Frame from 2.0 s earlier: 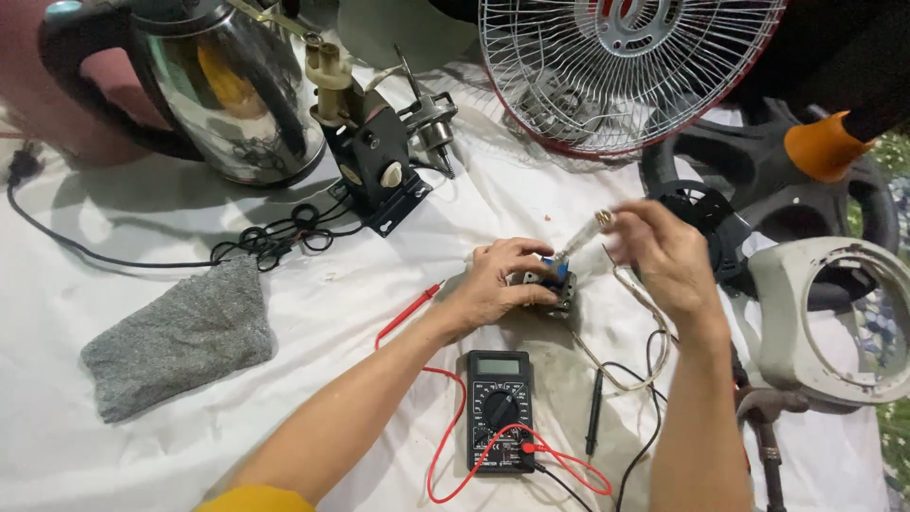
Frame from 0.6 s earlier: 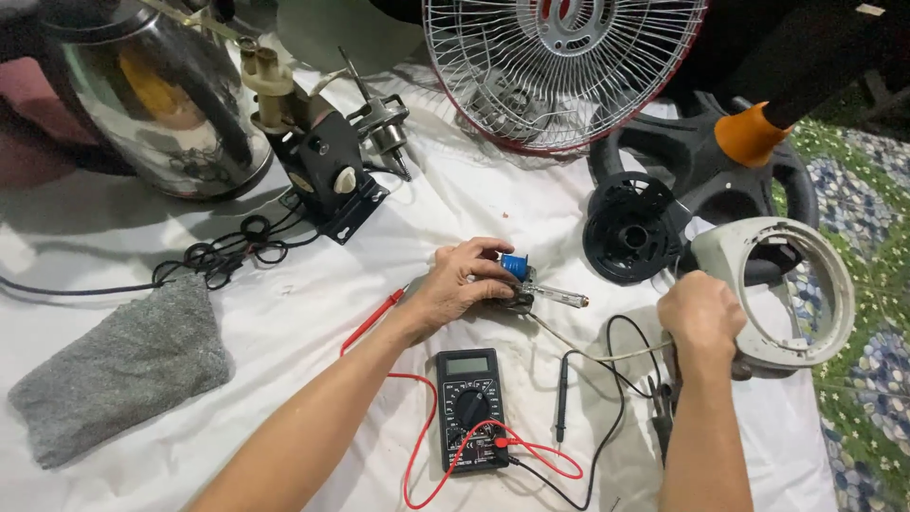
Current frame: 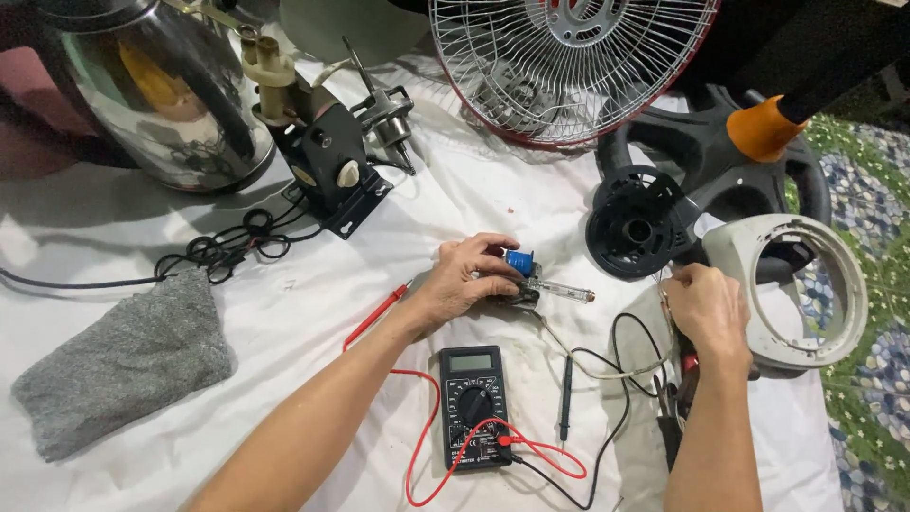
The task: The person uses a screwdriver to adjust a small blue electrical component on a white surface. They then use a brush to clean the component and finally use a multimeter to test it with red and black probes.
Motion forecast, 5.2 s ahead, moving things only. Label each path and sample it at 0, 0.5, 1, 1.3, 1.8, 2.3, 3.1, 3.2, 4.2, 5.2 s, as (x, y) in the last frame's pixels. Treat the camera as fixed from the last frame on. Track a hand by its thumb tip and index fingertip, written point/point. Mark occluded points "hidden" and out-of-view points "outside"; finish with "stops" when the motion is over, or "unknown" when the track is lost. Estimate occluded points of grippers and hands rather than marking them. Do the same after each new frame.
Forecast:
clear-handled screwdriver: (563, 290) (555, 286) (556, 234) (569, 235) (577, 243) stops
white power cord: (614, 375) (580, 365) stops
left hand: (514, 288)/(519, 286) (515, 288)/(518, 273) (512, 311)/(508, 247) (513, 327)/(512, 246) (518, 320)/(511, 249) (510, 304)/(505, 234) (516, 301)/(507, 231) stops
right hand: (677, 287)/(672, 280) (565, 292)/(580, 288) (578, 219)/(572, 219) (590, 212)/(585, 219) (564, 239)/(572, 238) (561, 238)/(564, 232) (567, 235)/(569, 242) (568, 233)/(569, 236) (563, 238)/(566, 239) (560, 239)/(564, 241)

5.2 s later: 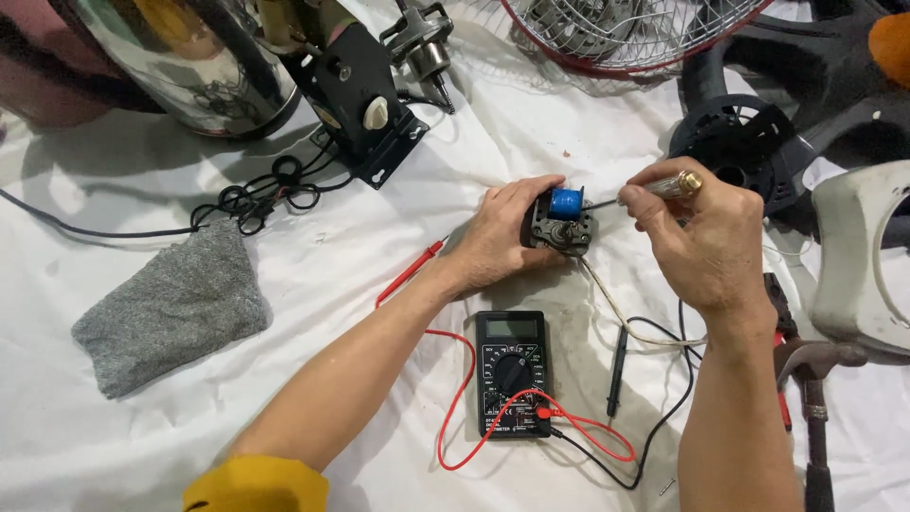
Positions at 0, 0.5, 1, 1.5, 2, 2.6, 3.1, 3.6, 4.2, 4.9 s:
clear-handled screwdriver: (647, 193) (653, 197) (650, 207) (651, 200) (649, 198) (650, 193) (650, 195) (646, 201) (614, 205) (603, 208)
left hand: (570, 262)/(562, 179) (568, 270)/(563, 189) (561, 282)/(563, 206) (564, 259)/(560, 180) (567, 259)/(559, 179) (564, 265)/(559, 170) stops
right hand: (628, 189)/(634, 192) (634, 194)/(639, 197) (627, 209)/(629, 208) (628, 200)/(633, 198) (628, 201)/(631, 197) (631, 189)/(635, 180) (626, 194)/(631, 189) (614, 198)/(623, 192) (590, 206)/(587, 195) (580, 211)/(580, 199)

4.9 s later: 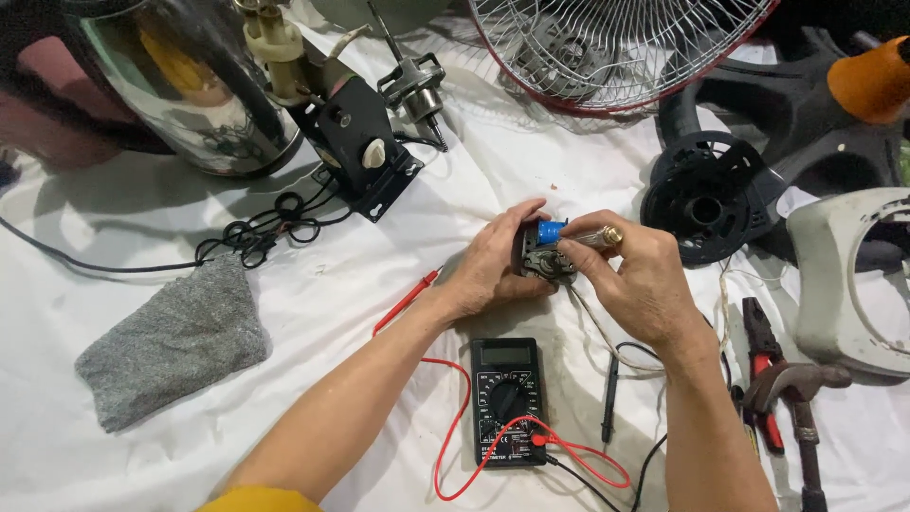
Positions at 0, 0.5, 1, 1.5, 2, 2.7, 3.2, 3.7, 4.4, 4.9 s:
clear-handled screwdriver: (586, 239) (628, 231) (639, 224) (822, 257) (751, 414) hidden hidden (760, 456) stops
small paintbrush: hidden hidden hidden hidden hidden outside (747, 441) (751, 450) (738, 309) (620, 181)
right hand: (564, 242)/(564, 230) (596, 229)/(593, 221) (609, 218)/(607, 216) (746, 250)/(742, 251) (706, 408)/(737, 388) (762, 438)/(797, 414) (742, 462)/(761, 464) (746, 466)/(766, 449) (741, 267)/(734, 280) (628, 148)/(611, 178)

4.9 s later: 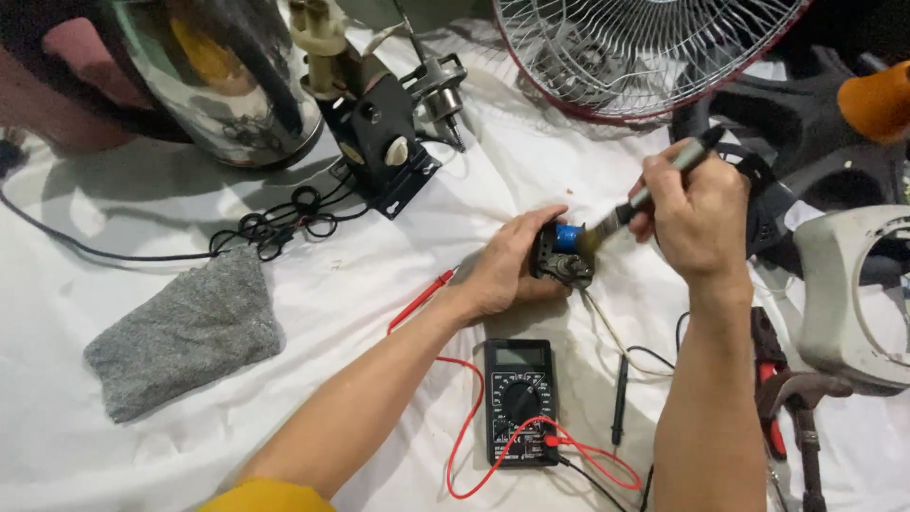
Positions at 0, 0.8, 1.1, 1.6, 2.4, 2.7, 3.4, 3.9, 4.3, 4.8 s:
small paintbrush: (651, 189) (682, 182) (676, 188) (652, 180) (586, 202) (611, 211) (656, 185) (588, 207) (579, 203) (630, 219)
left hand: (568, 295)/(564, 205) (568, 298)/(566, 208) (568, 302)/(568, 207) (566, 296)/(563, 203) (570, 295)/(551, 173) stops
right hand: (654, 157)/(635, 185) (672, 152)/(652, 179) (669, 154)/(649, 178) (634, 157)/(637, 161) (564, 174)/(575, 196) (578, 189)/(590, 212) (639, 151)/(635, 179) (564, 186)/(572, 207) (558, 177)/(574, 192) (610, 206)/(615, 211)

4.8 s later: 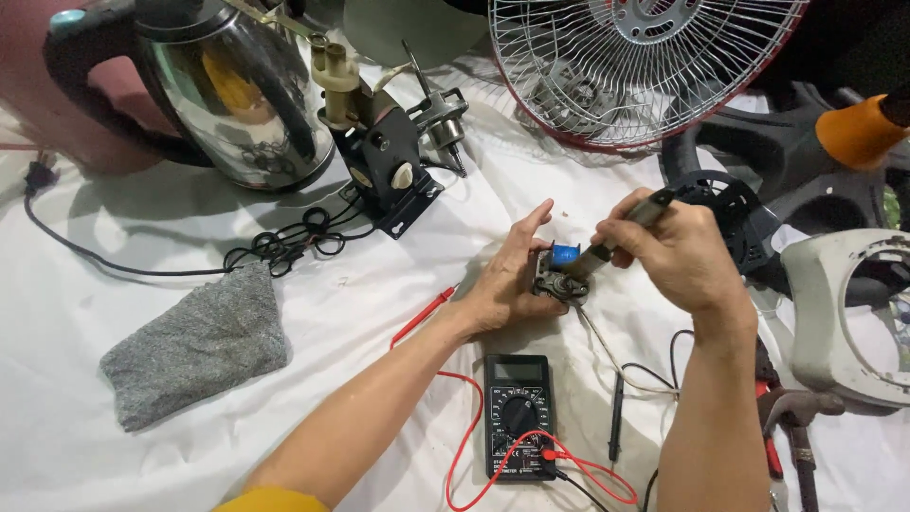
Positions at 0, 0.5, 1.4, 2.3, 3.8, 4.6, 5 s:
small paintbrush: (619, 238) (655, 216) (586, 216) (639, 220) (568, 227) (637, 226) (610, 220)
right hand: (602, 227)/(607, 232) (642, 186)/(639, 208) (569, 194)/(579, 210) (628, 189)/(628, 214) (547, 203)/(560, 223) (624, 194)/(622, 219) (594, 194)/(599, 213)

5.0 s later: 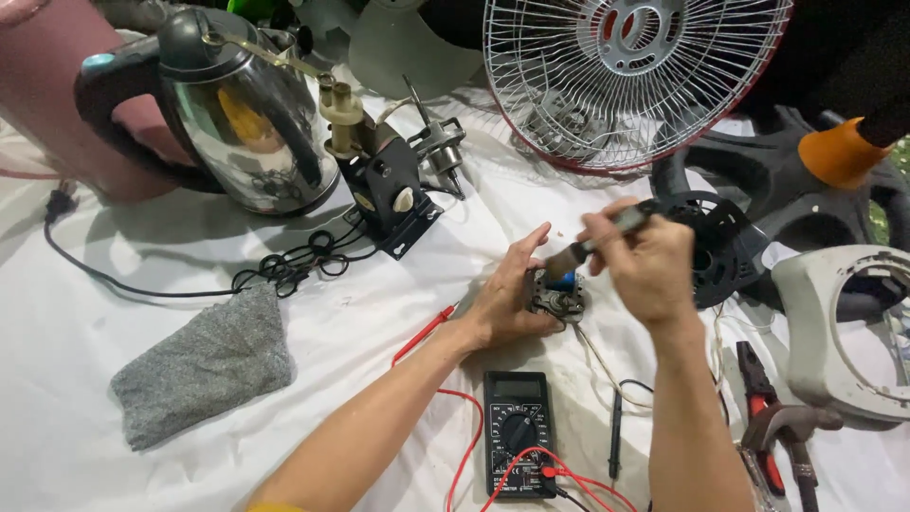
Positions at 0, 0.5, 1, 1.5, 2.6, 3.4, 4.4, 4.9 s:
small paintbrush: (600, 239) (569, 251) (625, 236) (608, 265) (581, 261) (560, 250) (597, 242) (617, 238)
right hand: (585, 215)/(590, 233) (546, 237)/(555, 253) (611, 211)/(615, 234) (588, 241)/(595, 261) (547, 256)/(554, 270) (535, 234)/(552, 251) (582, 216)/(591, 236) (604, 213)/(607, 236)

